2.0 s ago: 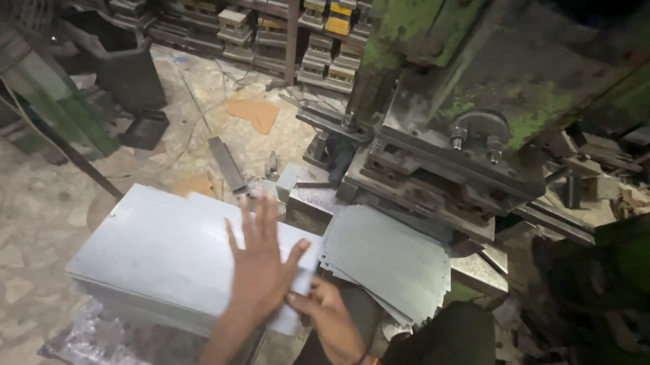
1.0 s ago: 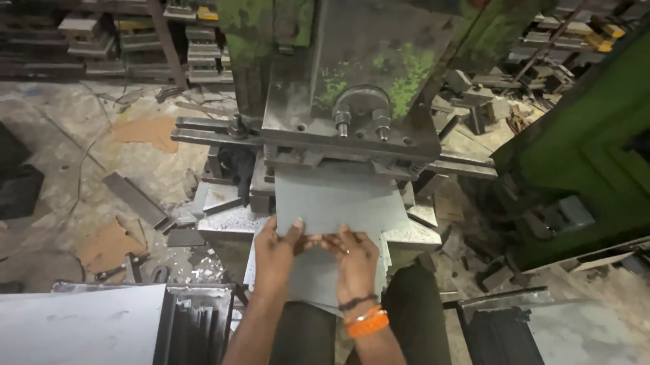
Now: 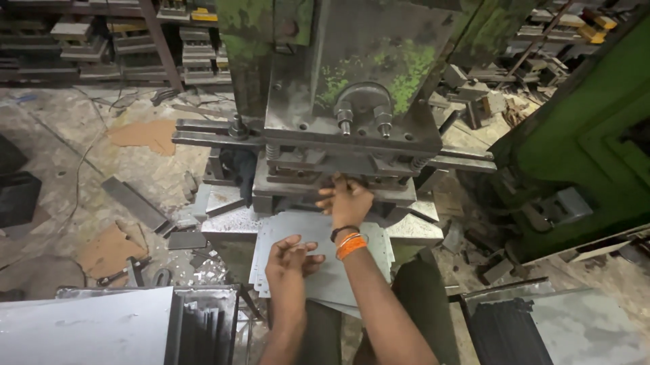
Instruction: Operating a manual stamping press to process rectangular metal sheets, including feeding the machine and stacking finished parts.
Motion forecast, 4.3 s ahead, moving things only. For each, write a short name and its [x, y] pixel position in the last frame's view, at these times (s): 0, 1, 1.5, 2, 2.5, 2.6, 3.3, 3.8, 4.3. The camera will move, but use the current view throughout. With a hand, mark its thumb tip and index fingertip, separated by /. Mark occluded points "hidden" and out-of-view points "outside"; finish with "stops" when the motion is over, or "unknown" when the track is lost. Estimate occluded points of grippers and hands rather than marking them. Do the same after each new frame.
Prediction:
rectangular metal sheet: [343, 168] [332, 173] [335, 192] [312, 265] stops
rectangular metal sheet: [81, 330] [81, 330] [81, 330] outside [60, 355] [64, 354] [53, 350] [46, 353] [68, 358]
bunch of metal sheets: [83, 334] [83, 334] [83, 334] [83, 334] [83, 334] [83, 334] [81, 337] [80, 335] [102, 342]
left hand: [300, 250]/[297, 240] [302, 248]/[301, 236] [277, 245]/[273, 228] [140, 307]/[56, 294] outside outside outside outside outside
right hand: [340, 175]/[332, 185] [329, 177]/[322, 186] [339, 199]/[334, 213] [223, 325]/[222, 327] [173, 339]/[177, 338] [174, 339]/[179, 337] [173, 339]/[204, 278] [173, 340]/[196, 276] [168, 361]/[193, 286]

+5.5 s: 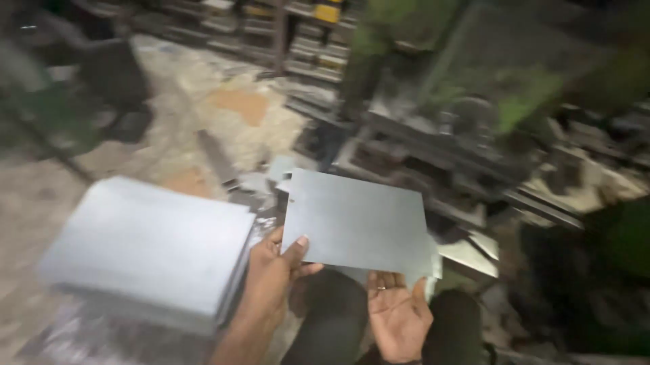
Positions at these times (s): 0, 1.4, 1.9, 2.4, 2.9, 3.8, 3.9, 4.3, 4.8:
rectangular metal sheet: [355, 223] [435, 172] [431, 174] [423, 172] [409, 179] [410, 244] stops
rectangular metal sheet: [147, 246] [147, 246] [147, 246] [147, 246] [147, 246] [261, 255] [315, 248] [398, 207] [400, 229]
left hand: [302, 241]/[304, 228] [374, 245]/[379, 238] [372, 244]/[377, 238] [374, 237]/[378, 233] [376, 233]/[381, 228] [269, 199]/[216, 158] [254, 210]/[207, 178] [342, 210]/[346, 207] [357, 231]/[359, 226]
right hand: [423, 281]/[400, 279] [426, 179]/[416, 187] [422, 182]/[413, 186] [415, 181]/[407, 188] [412, 184]/[411, 182] [320, 273]/[317, 263] [367, 269]/[387, 265] [417, 277]/[410, 259] [409, 271]/[409, 281]

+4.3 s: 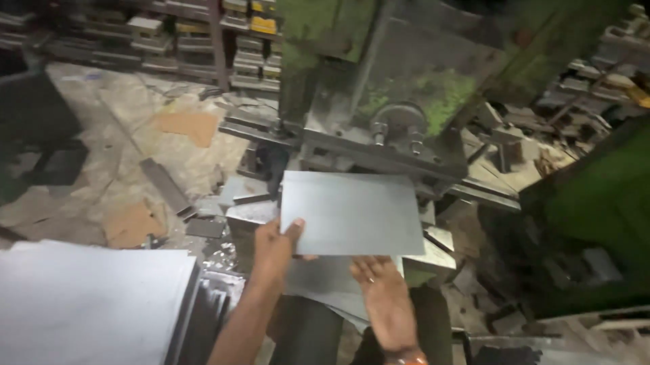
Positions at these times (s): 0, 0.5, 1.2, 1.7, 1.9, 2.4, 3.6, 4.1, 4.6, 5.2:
rectangular metal sheet: [350, 213] [365, 228] [375, 179] [384, 176] [382, 175] [375, 181] [347, 259] stops
rectangular metal sheet: [91, 306] [91, 306] [91, 306] [91, 306] [91, 306] [91, 306] [359, 231] [357, 249] [363, 238] [377, 183]
left hand: [297, 225]/[302, 221] [317, 243]/[319, 237] [328, 244]/[334, 240] [326, 244]/[334, 239] [324, 242]/[331, 238] [332, 245]/[338, 240] [296, 207]/[298, 208] [305, 230]/[301, 218] [301, 223]/[311, 213] [303, 231]/[322, 232]
right hand: [380, 278]/[372, 261] [376, 270]/[377, 280] [378, 187]/[373, 184] [379, 181]/[373, 188] [377, 181]/[369, 189] [373, 184]/[366, 186] [340, 301]/[342, 277] [358, 308]/[361, 297] [377, 282]/[378, 286] [374, 191]/[373, 180]

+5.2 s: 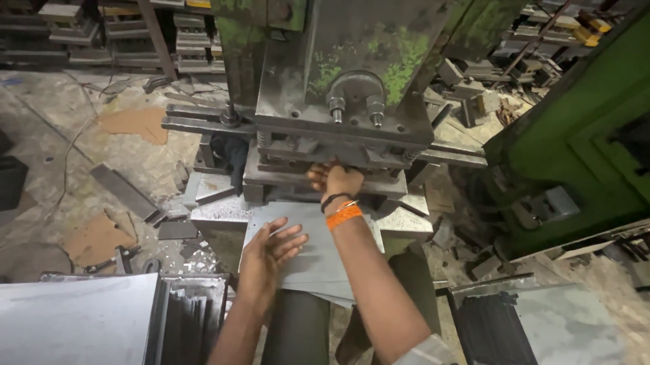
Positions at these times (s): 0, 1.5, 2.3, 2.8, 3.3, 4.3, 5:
rectangular metal sheet: [73, 324] [73, 324] [68, 326] [50, 338] outside [322, 164] [335, 147]
bunch of metal sheets: [77, 328] [77, 328] [77, 328] [78, 329] [67, 308] [75, 327] [75, 327]
left hand: [264, 226]/[285, 222] [283, 225]/[292, 225] [31, 281]/outside outside outside [255, 185]/[279, 191] [299, 209]/[307, 209]
right hand: [334, 171]/[331, 160] [336, 169]/[334, 170] [256, 273]/[258, 293] [148, 322]/[178, 274] [158, 317]/[184, 270] [330, 175]/[331, 184] [331, 153]/[328, 163]

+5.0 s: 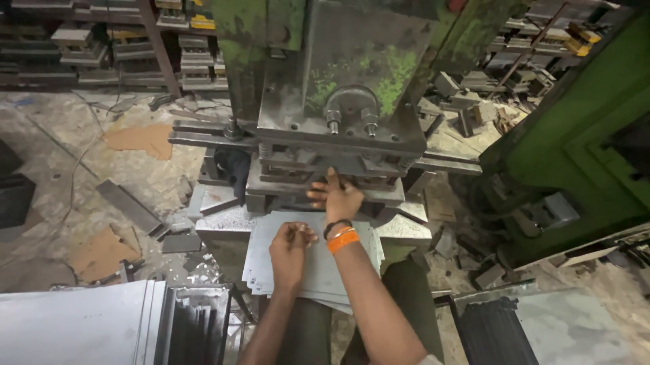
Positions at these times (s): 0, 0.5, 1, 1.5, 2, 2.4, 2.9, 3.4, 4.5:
rectangular metal sheet: [335, 165] [331, 169] [329, 173] [325, 225] [309, 269] stops
rectangular metal sheet: [69, 326] [69, 326] [69, 326] [69, 326] [127, 331] [165, 303] [136, 311] [195, 283] [315, 237]
rectangular metal sheet: hidden hidden hidden hidden hidden hidden hidden outside [75, 335]
left hand: [300, 227]/[308, 227] [299, 230]/[306, 232] [296, 233]/[301, 232] [237, 249]/[237, 238] [158, 296]/[78, 274] [58, 314]/outside [5, 359]/outside [47, 322]/outside [264, 259]/[260, 238]
right hand: [332, 171]/[329, 180] [326, 177]/[323, 185] [328, 183]/[322, 182] [332, 261]/[331, 273] [198, 342]/[193, 341] [219, 334]/[211, 321] [197, 333]/[202, 326] [267, 284]/[263, 278] [340, 282]/[346, 281]

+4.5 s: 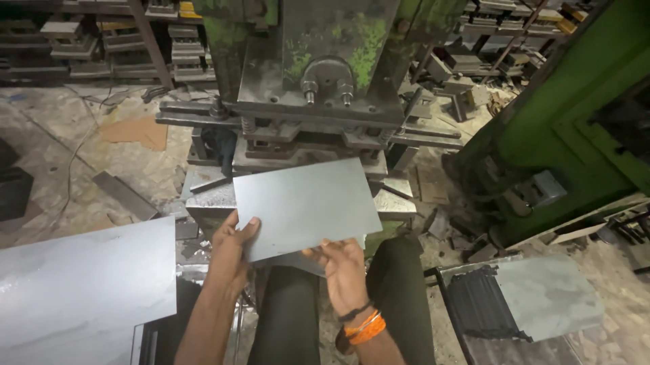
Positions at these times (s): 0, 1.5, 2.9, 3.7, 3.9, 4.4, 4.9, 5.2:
rectangular metal sheet: [307, 208] [322, 151] [320, 157] [288, 265] stops
rectangular metal sheet: [81, 284] [81, 284] [81, 284] [48, 310] [67, 306] [269, 226] [311, 181] [310, 195]
left hand: [256, 224]/[253, 207] [294, 217]/[295, 214] [248, 208]/[248, 199] outside outside [222, 249]/[187, 224] [256, 185]/[255, 182] [284, 210]/[279, 207]
right hand: [329, 245]/[335, 245] [322, 155]/[318, 160] [333, 158]/[327, 154] [140, 304]/[180, 255] [162, 304]/[183, 274] [353, 228]/[338, 222] [339, 197]/[339, 200] [348, 202]/[347, 210]

